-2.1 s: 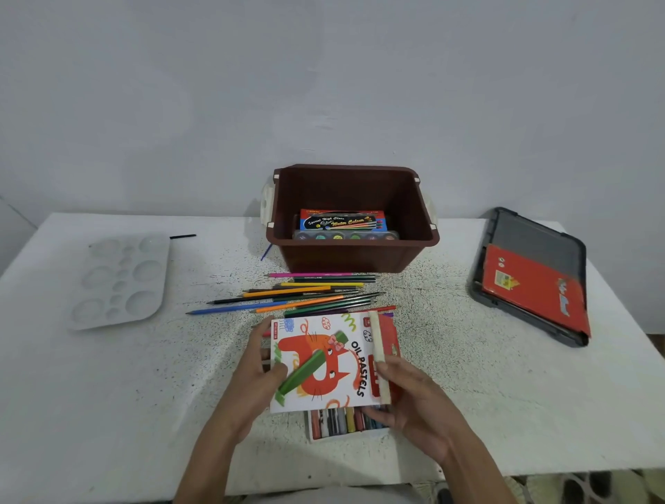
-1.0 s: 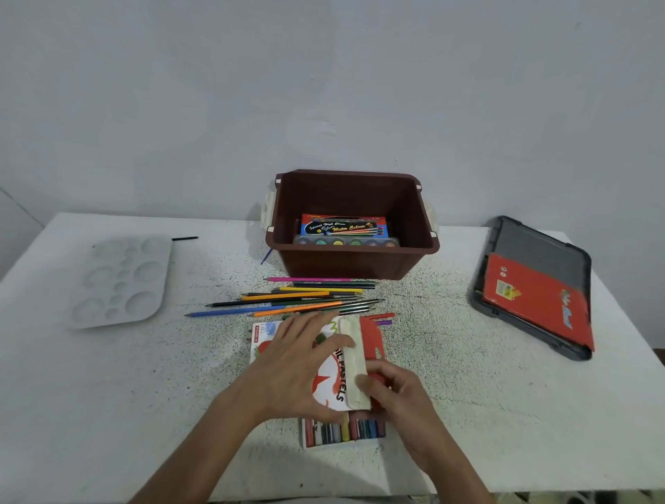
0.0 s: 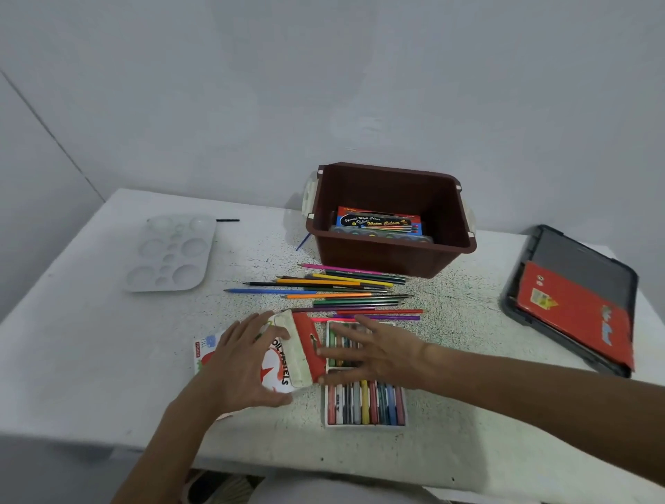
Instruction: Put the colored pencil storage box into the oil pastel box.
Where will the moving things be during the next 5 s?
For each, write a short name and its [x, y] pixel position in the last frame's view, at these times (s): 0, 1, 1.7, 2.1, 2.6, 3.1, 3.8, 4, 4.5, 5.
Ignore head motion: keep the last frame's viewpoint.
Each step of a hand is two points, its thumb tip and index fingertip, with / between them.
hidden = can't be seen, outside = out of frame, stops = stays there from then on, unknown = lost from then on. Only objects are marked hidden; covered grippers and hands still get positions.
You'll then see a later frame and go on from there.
white and red oil pastel box: [262, 361] [307, 366] [320, 362] [323, 362] [325, 359] [331, 359] [341, 360] stops
white tray of oil pastels: [364, 376] [421, 366] [404, 370] [402, 370] [392, 369] [394, 371] hidden hidden hidden hidden
left hand: [295, 396]/[287, 330] [328, 414]/[339, 344] [346, 412]/[357, 344] [350, 412]/[361, 343] [351, 409]/[365, 343] [358, 411]/[374, 349] [366, 413]/[380, 350] [367, 413]/[381, 344] [369, 410]/[382, 322] [370, 413]/[383, 325]
right hand: [391, 367]/[319, 372] [417, 406]/[387, 331] [397, 407]/[380, 339] [394, 408]/[379, 342] [380, 407]/[381, 336] [400, 371]/[396, 347] [401, 360]/[390, 333] [387, 353]/[383, 333] [399, 359]/[401, 345] [392, 367]/[378, 364]

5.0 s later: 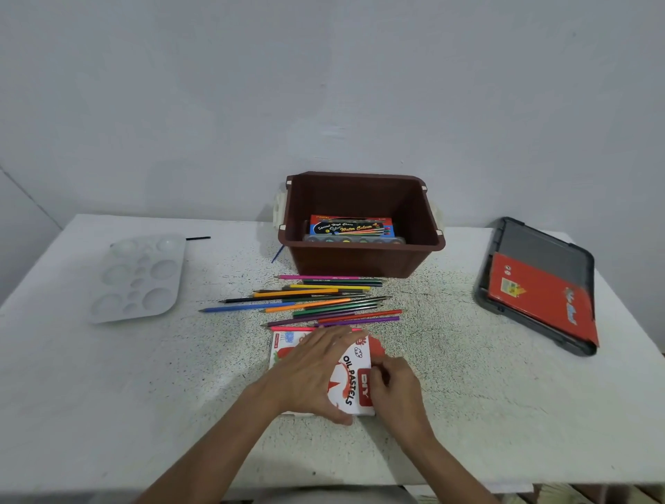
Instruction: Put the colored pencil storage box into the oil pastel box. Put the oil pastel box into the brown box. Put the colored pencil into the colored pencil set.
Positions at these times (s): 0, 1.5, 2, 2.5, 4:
white and red oil pastel box: [327, 371] [361, 287] [362, 213] [356, 223] [357, 225]
left hand: [357, 419]/[363, 329] [322, 262]/[323, 260] [344, 191]/[340, 190] [353, 229]/[346, 220] [519, 277]/[503, 271]
right hand: [376, 369]/[362, 368] [418, 265]/[414, 254] [396, 195]/[395, 190] [373, 217]/[378, 222] [586, 307]/[584, 300]

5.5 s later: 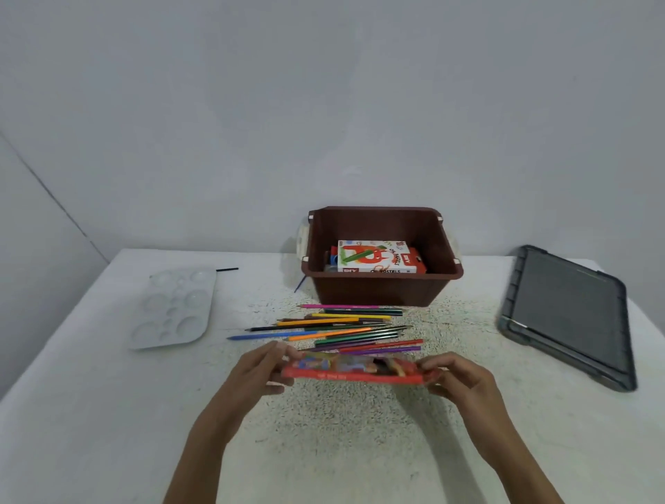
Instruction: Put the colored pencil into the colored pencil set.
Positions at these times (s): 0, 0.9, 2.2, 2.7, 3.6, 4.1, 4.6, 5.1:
red colored pencil carton: [353, 367] [353, 404] [351, 399] stops
red pencil: [376, 345] [376, 345] [380, 347] [438, 365] [396, 415] hidden hidden hidden
left hand: [283, 346]/[301, 362] [353, 450]/[349, 398] [352, 448]/[346, 396] [351, 444]/[343, 390] [351, 443]/[338, 384] stops
right hand: [431, 375]/[421, 374] [395, 371]/[391, 370] [428, 351]/[424, 340] [487, 371]/[479, 363] [414, 435]/[401, 419] [413, 408]/[403, 397] [405, 340]/[403, 337] [403, 337]/[400, 337]

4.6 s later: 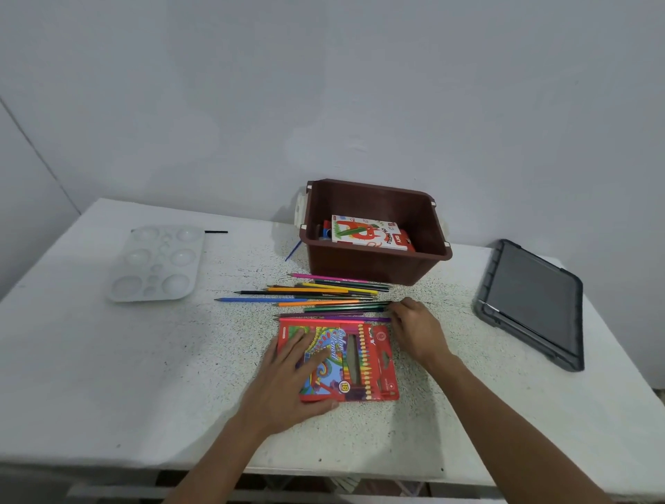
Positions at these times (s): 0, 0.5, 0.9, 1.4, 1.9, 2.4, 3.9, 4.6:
black pencil: hidden [351, 304] [354, 301] [400, 310] [413, 364] [384, 380] stops
dark brown pencil: hidden hidden hidden hidden hidden hidden [352, 305] [407, 316]
left hand: [336, 401]/[327, 350] [336, 401]/[326, 350] [336, 400]/[327, 351] [335, 397]/[325, 345] [336, 397]/[321, 341] [335, 397]/[320, 343] [335, 397]/[319, 345] [335, 393]/[316, 339]
right hand: [391, 313]/[389, 311] [389, 310]/[385, 310] [389, 309]/[387, 309] [451, 323]/[443, 316] [460, 366]/[453, 354] [403, 387]/[396, 378] [398, 307]/[388, 297] [456, 319]/[450, 309]

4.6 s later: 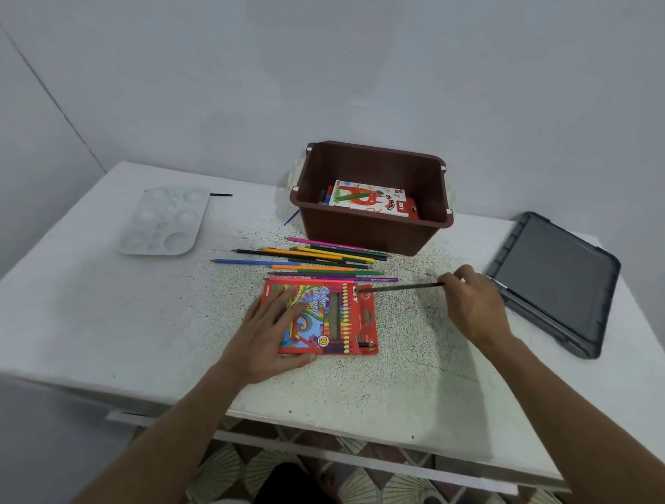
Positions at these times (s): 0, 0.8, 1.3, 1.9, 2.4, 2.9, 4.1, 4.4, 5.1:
dark brown pencil: [401, 287] [363, 340] [361, 340] stops
green pencil: [340, 272] [340, 272] [340, 272] [338, 272] [348, 269] [410, 302] [357, 330] stops
right hand: [454, 293]/[448, 282] [382, 352]/[372, 339] [375, 338]/[361, 332] [384, 267]/[380, 270] [402, 269]/[397, 267] [465, 305]/[462, 302] [382, 330]/[367, 319] [381, 303]/[374, 298] [372, 269]/[366, 262]

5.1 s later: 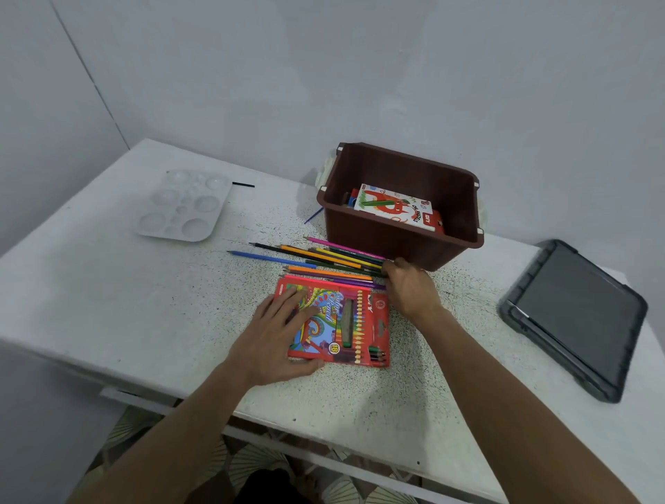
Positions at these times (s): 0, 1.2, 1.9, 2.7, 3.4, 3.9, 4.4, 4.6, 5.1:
dark green pencil: [348, 268] [413, 328] [375, 335] stops
gray pencil: hidden [332, 270] [332, 270] [332, 270] [338, 270] [394, 280] [406, 325] [382, 329] [372, 330]
right hand: [393, 279]/[386, 271] [463, 333]/[455, 326] [391, 340]/[379, 324] [388, 280]/[384, 271] [388, 273]/[389, 267] [446, 294]/[444, 292] [444, 333]/[438, 325] [399, 348]/[391, 331] [390, 334]/[377, 317]

